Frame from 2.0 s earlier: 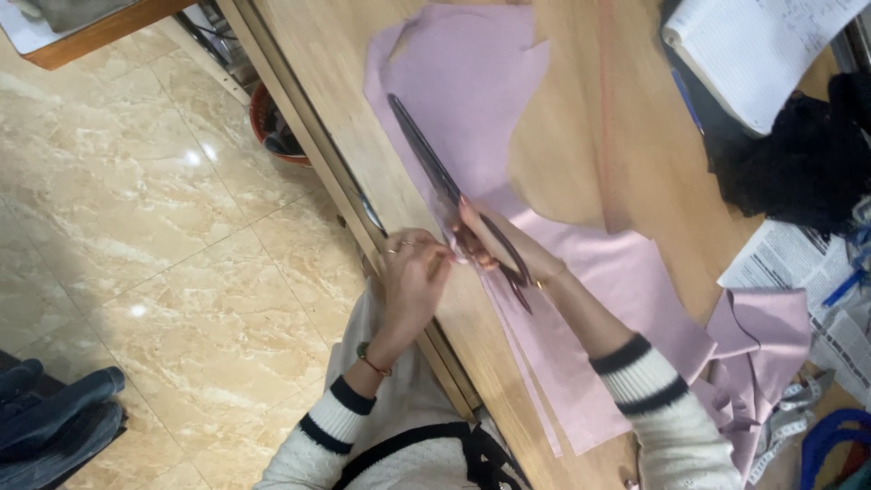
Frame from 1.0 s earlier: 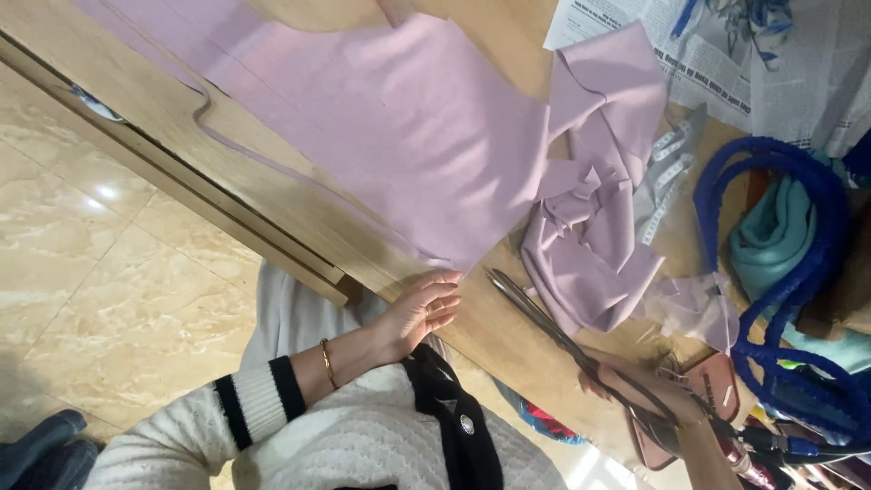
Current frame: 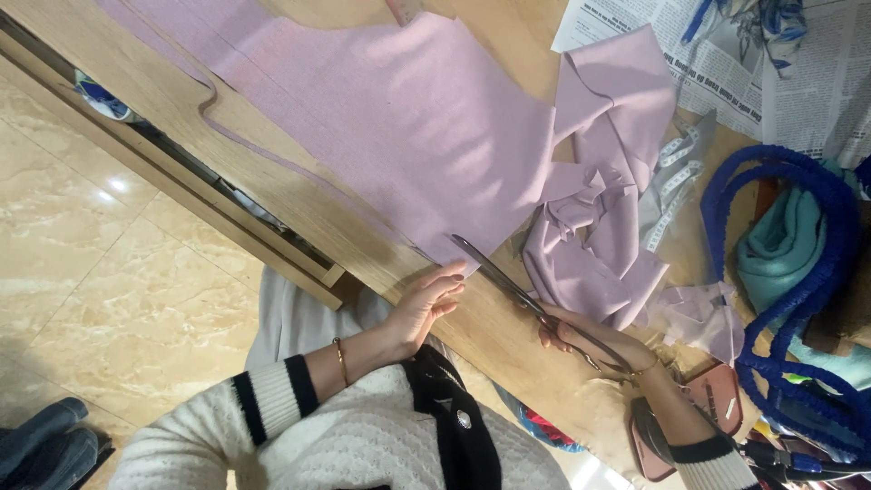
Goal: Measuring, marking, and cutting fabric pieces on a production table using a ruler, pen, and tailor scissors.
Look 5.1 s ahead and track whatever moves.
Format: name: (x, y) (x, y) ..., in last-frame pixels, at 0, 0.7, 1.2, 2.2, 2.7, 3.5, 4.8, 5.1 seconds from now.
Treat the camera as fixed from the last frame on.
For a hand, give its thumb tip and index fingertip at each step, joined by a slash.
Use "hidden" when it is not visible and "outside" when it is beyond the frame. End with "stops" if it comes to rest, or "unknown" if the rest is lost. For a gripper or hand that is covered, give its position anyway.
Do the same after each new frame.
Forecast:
tailor scissors: (540, 312) (527, 303) (485, 270) (455, 238) (425, 208) (385, 177) (318, 123) (315, 119)
large pink fabric piece: (388, 122) (391, 121) (393, 127) (376, 117) (373, 114) (362, 94) (337, 83) (338, 77)
cut pink fabric strip: hidden hidden hidden (436, 250) (414, 225) (373, 209) (332, 181) (329, 169)
left hand: (462, 279)/(466, 264) (461, 282)/(466, 269) (461, 285)/(468, 272) (460, 287)/(469, 279) (463, 291)/(471, 285) (354, 179)/(320, 146) (323, 154)/(318, 154) (321, 156)/(315, 154)
right hand: (560, 328)/(530, 303) (536, 317)/(513, 293) (498, 286)/(477, 287) (456, 239)/(466, 263) (425, 209)/(430, 230) (401, 186)/(383, 168) (321, 125)/(321, 155) (312, 118)/(317, 144)

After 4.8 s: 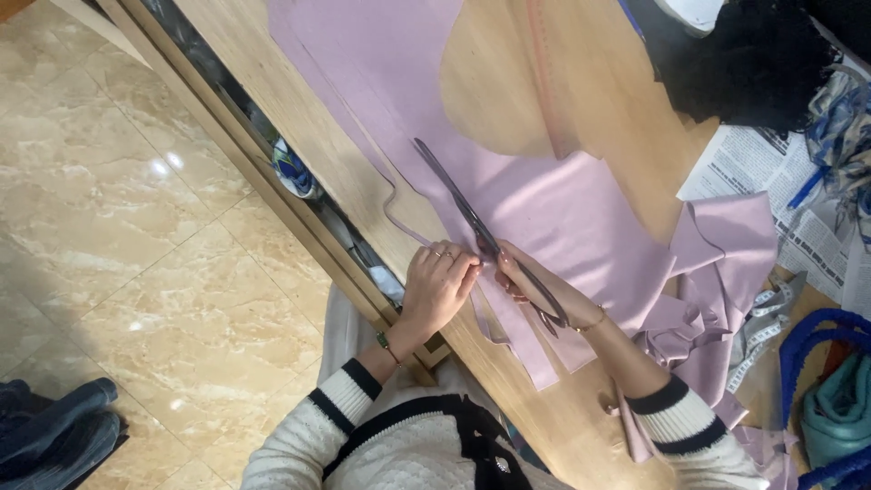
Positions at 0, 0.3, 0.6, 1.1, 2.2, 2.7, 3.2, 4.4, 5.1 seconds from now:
tailor scissors: (487, 241) (486, 238) (467, 206) (447, 179) (408, 125) (380, 89) (372, 82) (463, 77) (471, 43)
large pink fabric piece: (504, 204) (509, 202) (512, 198) (505, 185) (495, 179) (496, 180) (504, 189) (467, 141) (465, 125)
cut pink fabric strip: (483, 289) (484, 279) (456, 231) (441, 217) (420, 186) (414, 183) (413, 181) (400, 140) (399, 114)
left hand: (481, 265)/(475, 262) (479, 266)/(474, 263) (479, 264)/(476, 261) (477, 262)/(474, 259) (477, 262)/(471, 260) (474, 258)/(472, 261) (476, 260)/(470, 266) outside outside
right hand: (497, 250)/(477, 263) (491, 242)/(476, 253) (471, 214)/(458, 224) (449, 184)/(444, 206) (401, 118)/(410, 156) (374, 86)/(401, 127) (364, 77)/(390, 120) (485, 79)/(445, 89) (479, 33)/(445, 55)

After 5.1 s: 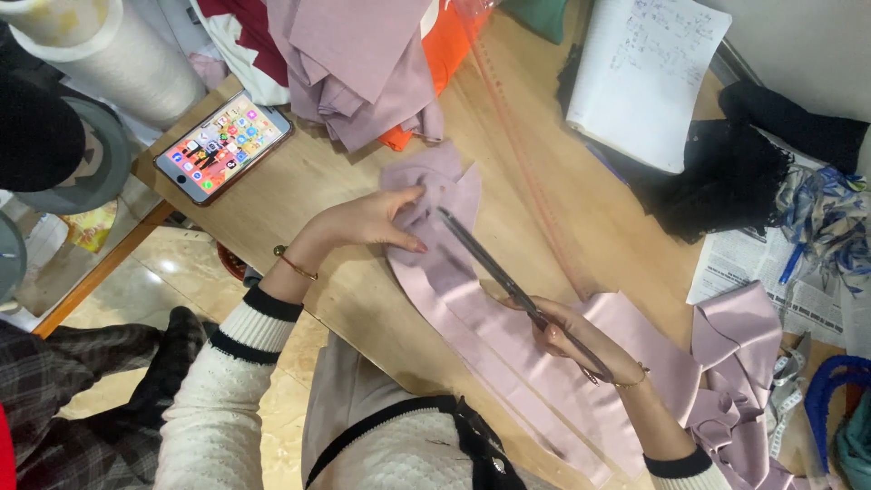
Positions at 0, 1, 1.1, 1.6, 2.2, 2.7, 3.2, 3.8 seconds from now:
tailor scissors: (528, 305) (568, 344) (570, 340) (596, 383) (584, 393) (582, 395) (579, 394) (593, 416)
large pink fabric piece: (517, 327) (528, 341) (528, 341) (528, 341) (528, 341) (528, 341) (528, 341) (556, 353)
cut pink fabric strip: (470, 343) (487, 367) (474, 305) (363, 80) (384, 135) hidden hidden hidden
left hand: (423, 251)/(430, 190) (463, 335)/(458, 337) (469, 246)/(456, 235) (373, 47)/outside (381, 114)/(379, 112) unknown
right hand: (543, 322)/(499, 294) (557, 357)/(557, 322) (562, 359)/(565, 329) (596, 404)/(584, 368) (568, 412)/(576, 376) (571, 410)/(566, 380) (562, 407)/(574, 377) (569, 436)/(590, 402)

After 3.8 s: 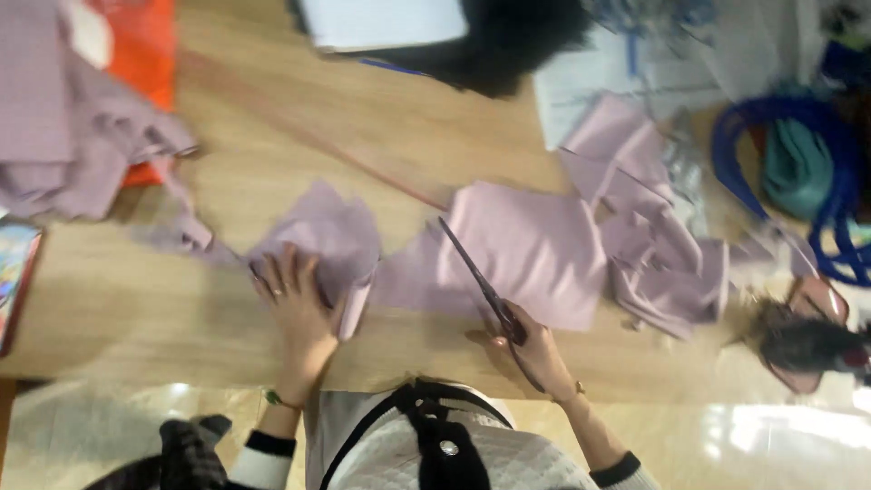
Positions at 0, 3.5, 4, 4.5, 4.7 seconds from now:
tailor scissors: (498, 308) hidden (743, 240) stops
large pink fabric piece: (442, 272) (537, 227) (470, 314) (466, 315) (473, 324)
left hand: (353, 292)/(314, 256) (147, 288)/(146, 234) (346, 263)/(352, 239) (350, 258)/(344, 253) (369, 301)/(367, 294)

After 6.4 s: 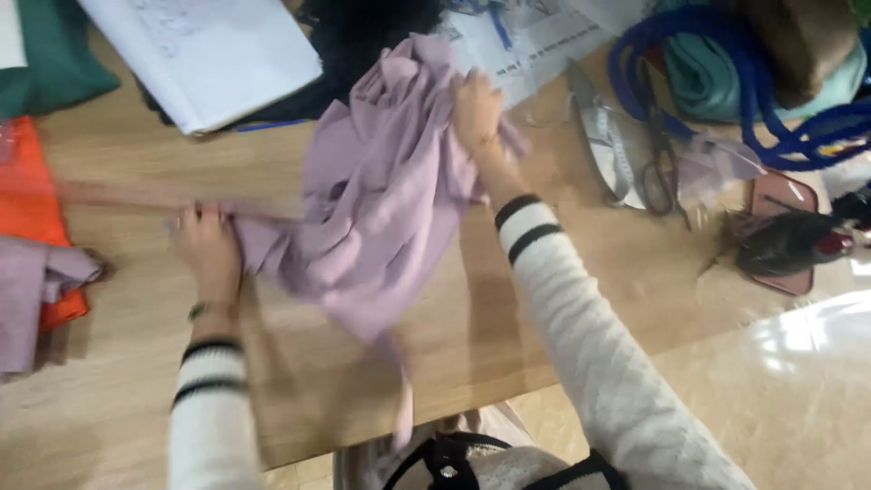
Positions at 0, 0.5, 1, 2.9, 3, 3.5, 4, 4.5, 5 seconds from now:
large pink fabric piece: (374, 231) (351, 205) (310, 161) (390, 303) (390, 299) (379, 287) (384, 288) (385, 294) (361, 301)
crumpled pink fabric scrap: (401, 109) (325, 204) stops
long translucent red ruler: (136, 199) (139, 135) stops

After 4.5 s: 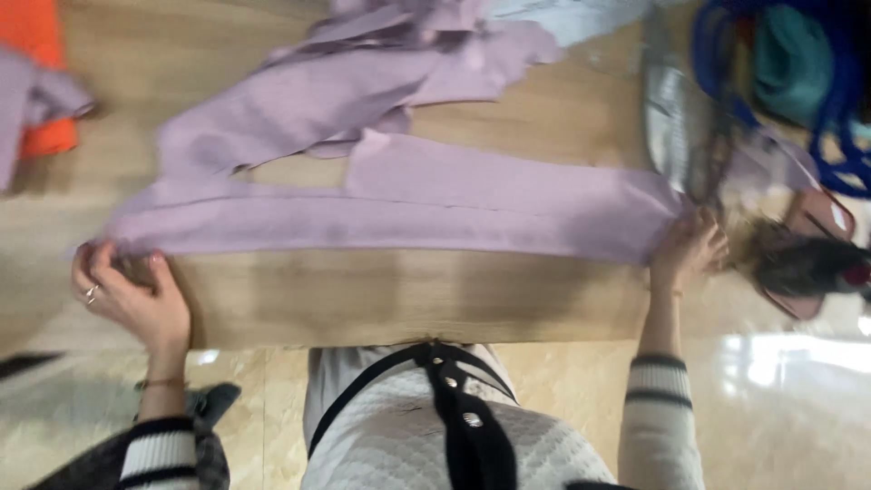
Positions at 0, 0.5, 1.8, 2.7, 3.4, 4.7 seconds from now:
large pink fabric piece: (408, 207) (382, 208) (337, 208) (365, 183) (407, 215) (394, 217)
crumpled pink fabric scrap: (367, 82) (367, 82) (351, 69) (332, 69) (329, 82) (329, 82)
left hand: (154, 256)/(114, 244) (94, 244)/(92, 235) (42, 218)/(42, 215) (72, 206)/(48, 194) (159, 248)/(134, 224) (188, 215)/(174, 204)
right hand: (684, 218)/(704, 211) (422, 215)/(419, 192) (319, 133)/(324, 127) (400, 155)/(408, 122) (634, 254)/(658, 229) (620, 253)/(628, 245)

